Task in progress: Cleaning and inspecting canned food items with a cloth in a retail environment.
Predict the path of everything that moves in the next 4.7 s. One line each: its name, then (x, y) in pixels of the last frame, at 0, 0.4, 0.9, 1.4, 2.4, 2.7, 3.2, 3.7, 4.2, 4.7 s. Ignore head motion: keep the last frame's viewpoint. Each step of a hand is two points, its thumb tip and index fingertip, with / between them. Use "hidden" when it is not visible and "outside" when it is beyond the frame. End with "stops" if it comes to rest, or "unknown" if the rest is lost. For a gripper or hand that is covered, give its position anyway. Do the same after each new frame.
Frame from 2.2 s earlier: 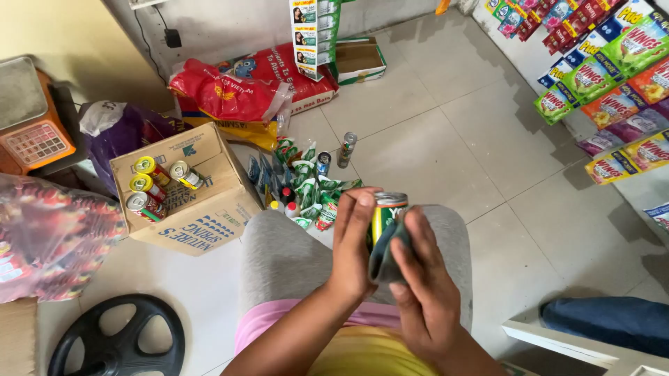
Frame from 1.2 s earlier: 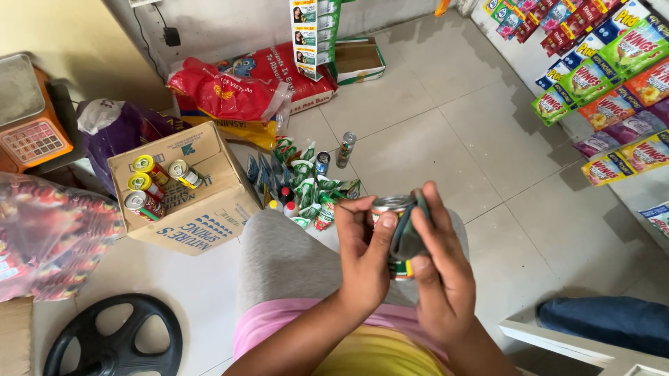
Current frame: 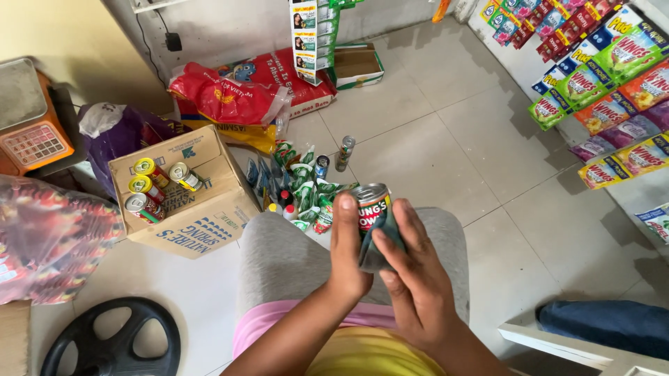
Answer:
green Young's Town sardine can: (374, 219) (406, 255) (398, 244) (383, 224) (406, 249) (381, 222) (407, 247) (381, 221) (384, 224) (408, 249)
gray-green cloth: (379, 242) (414, 213) (410, 226) (388, 249) (426, 218) (395, 242) (425, 209) (388, 242) (386, 247) (421, 207)
left hand: (340, 200)/(369, 198) (389, 225)/(397, 228) (382, 221)/(387, 216) (367, 213)/(371, 206) (394, 224)/(395, 218) (361, 208)/(370, 198) (399, 222)/(399, 208) (368, 208)/(372, 193) (365, 207)/(379, 193) (385, 220)/(399, 207)
right hand: (387, 268)/(378, 231) (421, 240)/(420, 198) (417, 253)/(416, 213) (387, 275)/(390, 243) (435, 248)/(430, 204) (404, 273)/(401, 235) (436, 236)/(432, 195) (399, 268)/(393, 231) (393, 273)/(385, 243) (429, 236)/(427, 193)

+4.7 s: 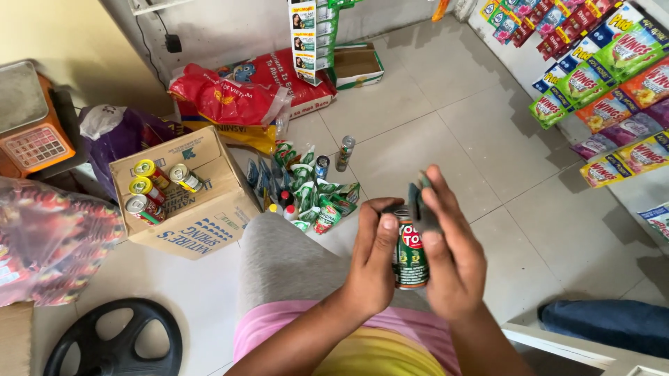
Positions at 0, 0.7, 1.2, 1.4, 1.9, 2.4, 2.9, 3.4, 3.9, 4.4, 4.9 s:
green Young's Town sardine can: (409, 248) (411, 254) (404, 249) (405, 251) (391, 237) (406, 243) (413, 247) (402, 242) (403, 240) (387, 225) (403, 237)
gray-green cloth: (421, 206) (425, 208) (417, 226) (421, 219) (444, 218) (432, 207) (428, 203) (423, 208) (433, 223) (415, 231) (426, 245)
left hand: (385, 219)/(399, 205) (402, 227)/(409, 210) (389, 222)/(399, 203) (395, 223)/(400, 204) (374, 206)/(387, 194) (402, 215)/(406, 203) (400, 217)/(417, 203) (382, 209)/(401, 198) (389, 211)/(402, 197) (383, 207)/(383, 188) (405, 220)/(398, 196)
right hand: (429, 235)/(427, 192) (439, 238)/(434, 196) (427, 254)/(418, 215) (429, 251)/(422, 210) (478, 228)/(464, 190) (453, 209)/(433, 189) (429, 217)/(432, 205) (421, 222)/(424, 203) (430, 238)/(443, 221) (393, 265)/(412, 246) (427, 247)/(444, 223)

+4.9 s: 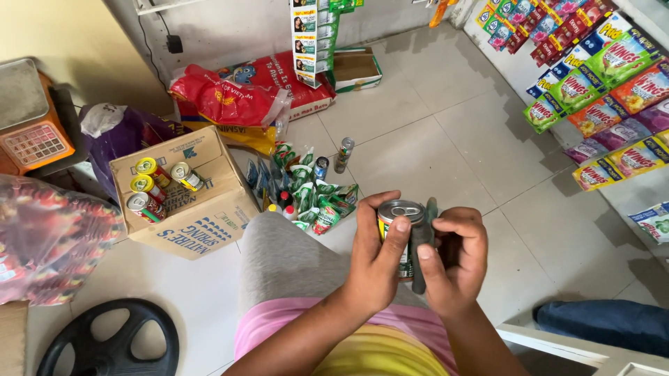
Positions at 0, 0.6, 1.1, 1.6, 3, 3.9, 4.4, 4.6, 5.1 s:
green Young's Town sardine can: (400, 238) (403, 235) (396, 232) (409, 233) (395, 227) (414, 247) (399, 235) (414, 257) (397, 238)
gray-green cloth: (422, 245) (420, 246) (417, 232) (437, 219) (412, 245) (442, 218) (418, 244) (442, 213) (420, 242)
left hand: (401, 221)/(395, 198) (393, 224)/(392, 200) (393, 221)/(384, 196) (410, 227)/(396, 192) (379, 217)/(384, 184) (404, 226)/(417, 203) (391, 224)/(390, 198) (418, 244)/(410, 214) (399, 227)/(399, 205)
right hand: (423, 247)/(440, 224) (412, 259)/(428, 198) (415, 248)/(431, 186) (442, 230)/(432, 176) (410, 259)/(430, 194) (443, 244)/(453, 176) (414, 257)/(433, 191) (447, 235)/(455, 169) (418, 260)/(430, 191)

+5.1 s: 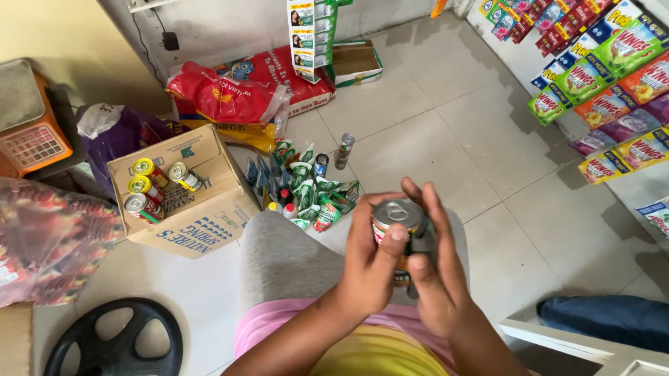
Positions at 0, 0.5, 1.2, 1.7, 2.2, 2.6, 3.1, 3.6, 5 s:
green Young's Town sardine can: (397, 238) (391, 228) (389, 225) (397, 232) (417, 239) (401, 231) (406, 241) (419, 240) (385, 226)
gray-green cloth: (421, 242) (409, 249) (401, 248) (416, 238) (447, 216) (422, 238) (435, 211) (448, 210) (401, 248)
left hand: (400, 227)/(399, 204) (394, 219)/(387, 195) (382, 218)/(379, 193) (394, 223)/(387, 197) (410, 227)/(404, 200) (404, 226)/(381, 194) (411, 234)/(389, 205) (412, 232)/(399, 205) (377, 219)/(375, 200)
right hand: (418, 261)/(432, 190) (402, 267)/(423, 198) (399, 268)/(419, 205) (413, 261)/(435, 192) (458, 229)/(440, 172) (419, 255)/(437, 193) (438, 237)/(449, 174) (458, 229)/(449, 170) (393, 265)/(417, 205)

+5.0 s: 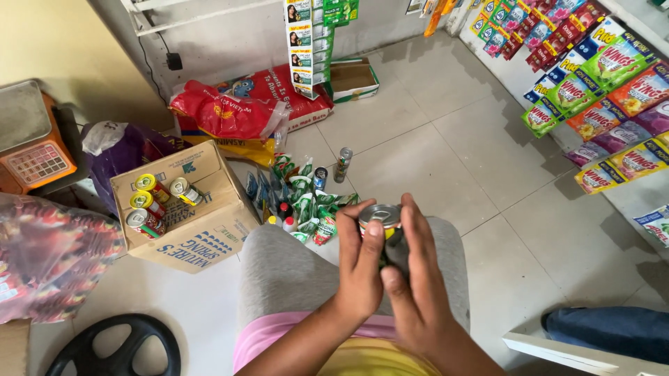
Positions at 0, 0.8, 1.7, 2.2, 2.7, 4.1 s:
green Young's Town sardine can: (382, 233) (390, 239) (387, 242) (401, 251) (401, 261) (411, 261)
gray-green cloth: (396, 253) (406, 247) (403, 252) (423, 255) (420, 263) (437, 240)
left hand: (374, 226)/(371, 208) (371, 225)/(377, 203) (361, 213)/(389, 201) (391, 234)/(398, 212) (384, 238)/(393, 220) (445, 281)/(412, 225)
right hand: (389, 269)/(410, 211) (399, 258)/(422, 200) (414, 268)/(407, 206) (416, 246)/(417, 215) (425, 247)/(422, 222) (461, 225)/(434, 195)

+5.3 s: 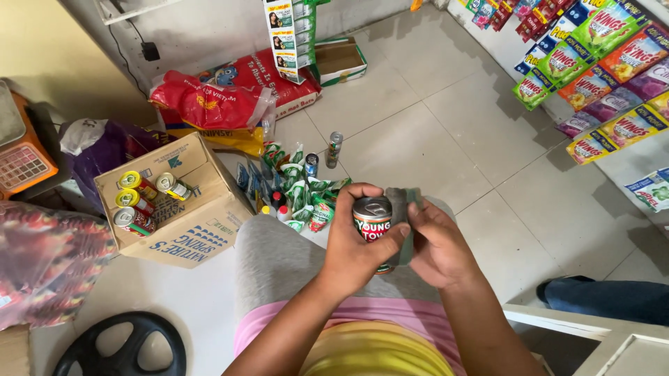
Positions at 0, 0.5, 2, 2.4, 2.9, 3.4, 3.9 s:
green Young's Town sardine can: (373, 230) (367, 229) (385, 235) (390, 243) (385, 242) (392, 242) (375, 239)
gray-green cloth: (402, 221) (428, 226) (417, 243) (425, 234) (422, 227) (422, 242) (403, 268)
left hand: (402, 230)/(376, 193) (346, 194)/(363, 180) (376, 205)/(382, 190) (376, 216)/(397, 198) (369, 213)/(390, 201) (376, 211)/(395, 199) (351, 196)/(385, 203)
right hand: (416, 205)/(396, 201) (461, 193)/(427, 194) (400, 245)/(417, 207) (396, 220)/(405, 206) (392, 212)/(403, 202) (391, 229)/(400, 213) (375, 255)/(385, 239)

